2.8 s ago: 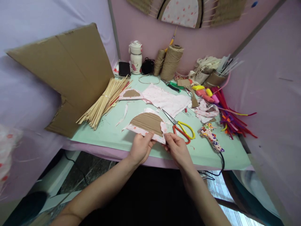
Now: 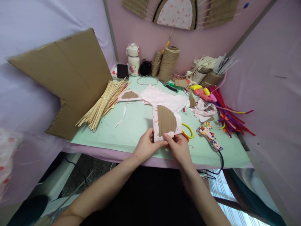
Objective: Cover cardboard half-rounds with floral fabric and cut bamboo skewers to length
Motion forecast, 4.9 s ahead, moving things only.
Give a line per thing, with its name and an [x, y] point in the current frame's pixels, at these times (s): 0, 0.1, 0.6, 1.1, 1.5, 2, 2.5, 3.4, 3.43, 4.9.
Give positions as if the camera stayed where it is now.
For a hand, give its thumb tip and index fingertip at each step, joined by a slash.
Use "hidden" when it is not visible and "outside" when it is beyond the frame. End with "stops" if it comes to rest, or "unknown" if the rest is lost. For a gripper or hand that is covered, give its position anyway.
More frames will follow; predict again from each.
large cardboard half-round with floral fabric: [166, 121] [165, 121] [169, 120] [168, 120] [162, 123] [158, 121] [155, 117] [161, 121] [162, 121] [162, 124]
left hand: [163, 141]/[158, 136] [163, 140]/[158, 137] [136, 123]/[137, 128] [160, 138]/[155, 131] [154, 128]/[160, 129] [151, 126]/[157, 121] [150, 124]/[152, 117] [163, 135]/[164, 123] [163, 135]/[164, 123] [167, 137]/[163, 125]
right hand: [161, 136]/[163, 142] [161, 137]/[161, 143] [168, 133]/[167, 136] [167, 133]/[165, 138] [162, 136]/[160, 142] [159, 139]/[156, 139] [203, 165]/[210, 173] [167, 141]/[166, 148] [167, 142]/[166, 147] [168, 137]/[165, 138]

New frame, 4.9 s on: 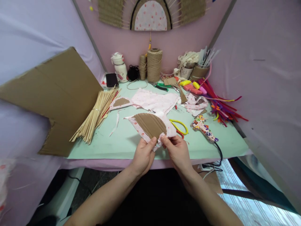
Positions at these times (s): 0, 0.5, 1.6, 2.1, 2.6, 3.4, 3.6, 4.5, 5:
large cardboard half-round with floral fabric: [150, 126] [152, 126] [150, 123] [154, 122] [161, 120] [145, 116] [140, 114] [130, 102] [133, 105]
scissors with red and yellow handles: [175, 125] [175, 125] [175, 125] [175, 125] [175, 125] [169, 124] [168, 123] [168, 147] [168, 147]
left hand: [155, 138]/[152, 127] [157, 139]/[153, 128] [153, 133]/[151, 125] [155, 134]/[154, 126] [154, 131]/[156, 131] [139, 125]/[138, 125] [133, 124]/[129, 121] [119, 114]/[121, 104] [123, 115]/[127, 109]
right hand: [158, 138]/[157, 139] [159, 136]/[158, 131] [156, 136]/[154, 135] [158, 137]/[157, 133] [157, 133]/[157, 131] [173, 131]/[171, 129] [170, 130]/[172, 130] [172, 172]/[165, 155] [164, 168]/[163, 155]

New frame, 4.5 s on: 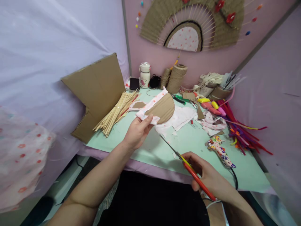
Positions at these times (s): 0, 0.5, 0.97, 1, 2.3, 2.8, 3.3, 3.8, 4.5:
left hand: [150, 116]/[150, 108] [152, 118]/[156, 114] [153, 119]/[156, 112] [153, 119]/[156, 112] [146, 114]/[146, 106] [149, 116]/[152, 109] [151, 117]/[153, 110] [151, 118]/[153, 111] [151, 118]/[154, 112]
right hand: [187, 186]/[181, 166] [180, 179]/[179, 166] [179, 176]/[180, 167] [180, 176]/[180, 168] [175, 170]/[182, 165] [172, 172]/[176, 164] [173, 169]/[177, 164] [173, 169]/[178, 165] [173, 178]/[179, 166]

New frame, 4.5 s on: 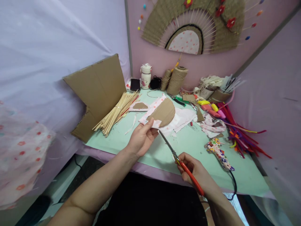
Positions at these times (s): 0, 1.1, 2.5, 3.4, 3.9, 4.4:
large cardboard half-round with floral fabric: [162, 112] [150, 104] [160, 111] [166, 116] [171, 121] [176, 124]
scissors with red and yellow handles: [180, 162] [174, 142] [183, 142] stops
colorful patterned hot glue gun: [220, 154] [220, 154] [220, 154] [225, 148] [198, 151] [196, 151]
left hand: [151, 119]/[154, 113] [142, 113]/[142, 109] [154, 122]/[154, 120] [158, 125]/[158, 122] [164, 130]/[164, 127] [167, 132]/[167, 132]
right hand: [172, 180]/[178, 168] [172, 151]/[176, 152] [180, 171]/[181, 175] [218, 153]/[219, 152] [194, 163]/[189, 172] unknown

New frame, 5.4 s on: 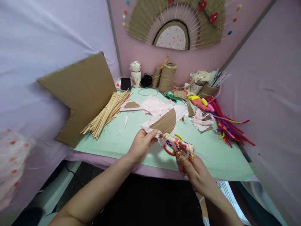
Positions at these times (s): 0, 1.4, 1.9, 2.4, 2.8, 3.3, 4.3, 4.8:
large cardboard half-round with floral fabric: [164, 122] [166, 128] [164, 127] [163, 128] [163, 128] [162, 129] [170, 129] [168, 129]
colorful patterned hot glue gun: [179, 146] [185, 148] [186, 149] [189, 147] [191, 146] [191, 143] [207, 144] [207, 144]
left hand: [156, 131]/[156, 131] [156, 135]/[158, 130] [154, 134]/[156, 129] [153, 134]/[156, 128] [153, 134]/[156, 127] [152, 134]/[154, 128] [158, 133]/[161, 131] [163, 137]/[164, 138]
right hand: [176, 158]/[177, 168] [180, 160]/[182, 172] [182, 160]/[184, 172] [185, 157]/[186, 171] [185, 156]/[185, 168] [188, 152]/[187, 157] [168, 148]/[167, 150] [166, 142]/[165, 143]

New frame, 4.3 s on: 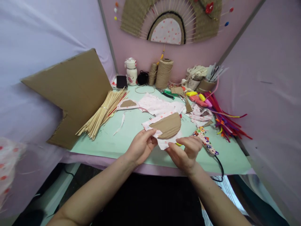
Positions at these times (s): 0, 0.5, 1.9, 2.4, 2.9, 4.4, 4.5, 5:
large cardboard half-round with floral fabric: [166, 126] [164, 127] [160, 126] [159, 128] [161, 129] [160, 132] stops
left hand: [154, 131]/[157, 129] [159, 135]/[160, 136] [151, 139]/[152, 130] [150, 141]/[152, 132] [149, 141]/[152, 134] [153, 145]/[157, 142] stops
right hand: [165, 146]/[164, 148] [162, 140]/[162, 141] [169, 137]/[163, 125] unknown

